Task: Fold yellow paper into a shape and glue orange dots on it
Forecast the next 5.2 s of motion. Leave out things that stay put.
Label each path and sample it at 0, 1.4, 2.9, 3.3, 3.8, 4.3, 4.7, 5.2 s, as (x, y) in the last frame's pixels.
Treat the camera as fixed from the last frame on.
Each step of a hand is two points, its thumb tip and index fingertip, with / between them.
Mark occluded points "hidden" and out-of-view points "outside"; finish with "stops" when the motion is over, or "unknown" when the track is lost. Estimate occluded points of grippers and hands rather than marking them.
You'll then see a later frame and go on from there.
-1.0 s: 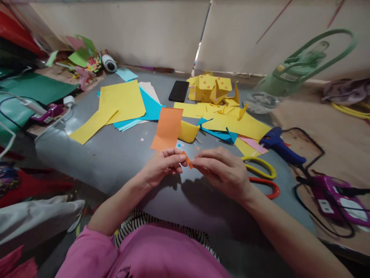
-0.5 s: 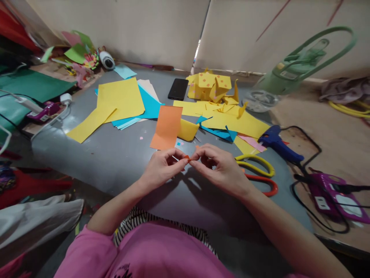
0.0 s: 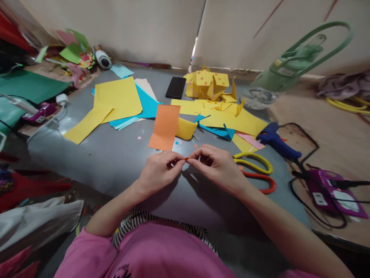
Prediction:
small orange paper piece: (186, 159) (192, 152) (200, 146) stops
left hand: (183, 159)/(185, 162) (191, 151)/(190, 157) (205, 141)/(198, 143) (203, 142)/(197, 146) (203, 145)/(197, 144) (199, 145)/(198, 147) stops
right hand: (188, 158)/(190, 162) (193, 153)/(196, 159) (207, 145)/(203, 146) (209, 144)/(205, 146) (205, 146)/(203, 147) stops

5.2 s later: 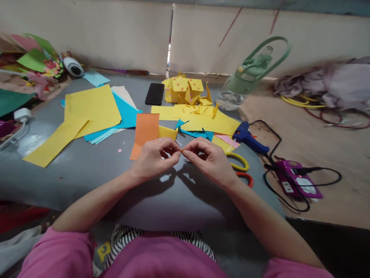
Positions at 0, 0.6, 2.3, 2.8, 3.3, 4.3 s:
small orange paper piece: (182, 151) (181, 150) (159, 134) stops
scissors with red and yellow handles: (235, 166) (235, 166) (198, 187) (201, 189) (198, 187) (197, 183)
left hand: (179, 153)/(180, 154) (181, 149)/(180, 150) (157, 135)/(160, 134) (159, 137)/(163, 135) (159, 135)/(156, 140) (160, 137)/(161, 136)
right hand: (182, 150)/(184, 154) (183, 150)/(185, 153) (218, 200)/(183, 195) (220, 201)/(183, 189) (221, 202)/(184, 192) (212, 197)/(183, 188)

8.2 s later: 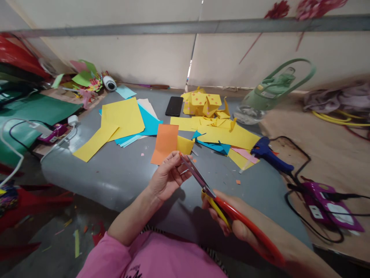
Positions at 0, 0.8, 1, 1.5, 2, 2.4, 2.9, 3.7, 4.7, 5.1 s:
small orange paper piece: (181, 155) (185, 158) (197, 172) (202, 179) (204, 174) (204, 176) (205, 179) (195, 161) (181, 155) (179, 154)
scissors with red and yellow handles: (212, 197) (218, 194) (238, 177) (211, 171) (235, 164) (232, 168) (220, 176) (229, 170) (208, 173) (206, 172)
left hand: (181, 152)/(179, 155) (185, 155)/(182, 160) (196, 168)/(194, 172) (195, 180)/(203, 184) (203, 176)/(199, 175) (202, 176)/(198, 178) (201, 179)/(201, 177) (197, 159)/(192, 162) (185, 155)/(180, 157) (183, 154)/(179, 157)
right hand: (214, 217)/(207, 213) (223, 211)/(208, 205) (211, 194)/(213, 179) (203, 184)/(207, 177) (204, 174)/(213, 168) (204, 179)/(214, 173) (206, 181)/(214, 176) (200, 185)/(213, 170) (194, 187)/(207, 170) (192, 188)/(206, 169)

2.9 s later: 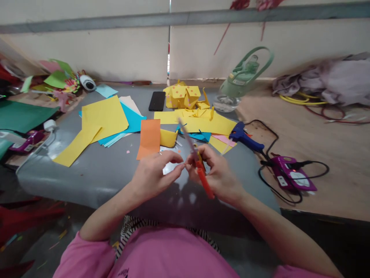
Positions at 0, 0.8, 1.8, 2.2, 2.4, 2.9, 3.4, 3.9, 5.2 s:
small orange paper piece: (184, 164) (174, 149) (161, 145) (159, 145) (159, 145) (159, 145) (160, 146) (162, 146) (183, 153)
scissors with red and yellow handles: (197, 159) (203, 152) (188, 158) (186, 158) (186, 158) (187, 160) (188, 162) (189, 162) (219, 158)
left hand: (181, 165)/(181, 163) (174, 146)/(172, 150) (163, 144)/(161, 148) (162, 143)/(160, 147) (161, 143)/(160, 147) (161, 144)/(161, 148) (162, 145)/(161, 149) (164, 145)/(163, 149) (186, 155)/(184, 153)
right hand: (186, 166)/(192, 160) (179, 169)/(191, 155) (177, 174)/(189, 157) (175, 174)/(188, 156) (175, 174)/(188, 156) (176, 177)/(189, 159) (178, 178)/(189, 162) (181, 176)/(192, 163) (221, 162)/(225, 160)

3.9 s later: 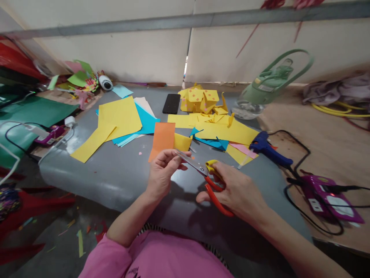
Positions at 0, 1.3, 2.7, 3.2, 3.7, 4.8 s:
small orange paper piece: (178, 154) (198, 161) (208, 162) stops
scissors with red and yellow handles: (206, 174) (239, 171) (245, 168) (244, 168) (249, 166) (249, 166)
orange paper sheet: (163, 139) (163, 139) (163, 139) (163, 139) (168, 143) (169, 123)
left hand: (182, 153)/(179, 156) (201, 164)/(199, 161) (208, 155)/(204, 157) (196, 141)/(188, 146) (160, 140)/(157, 132) (170, 142)/(165, 142)
right hand: (196, 187)/(208, 174) (239, 175)/(243, 173) (243, 173)/(244, 167) (241, 168)/(242, 161) (192, 162)/(193, 159) (263, 169)/(258, 171)

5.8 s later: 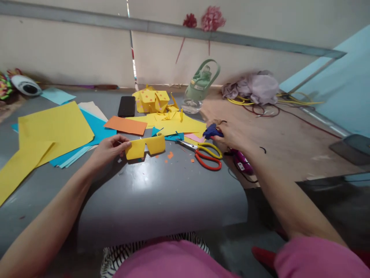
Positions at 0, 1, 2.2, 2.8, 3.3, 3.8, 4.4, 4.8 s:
folded yellow paper with a notch: (146, 146) (146, 146) (142, 139) (148, 138) (151, 143) (154, 142) (150, 138) (150, 140)
blue glue gun: (213, 132) (167, 141) (148, 144) (178, 126) (176, 123) (177, 124) (160, 136) (146, 145)
left hand: (133, 143)/(129, 145) (131, 143)/(131, 139) (133, 139)/(131, 136) (132, 136)/(129, 137) (136, 139)/(132, 142) (139, 141)/(138, 144) (140, 142)/(142, 141) (142, 144)/(146, 142)
right hand: (212, 136)/(214, 133) (180, 146)/(175, 146) (156, 150)/(156, 158) (169, 134)/(177, 128) (170, 133)/(176, 134) (172, 132)/(175, 133) unknown

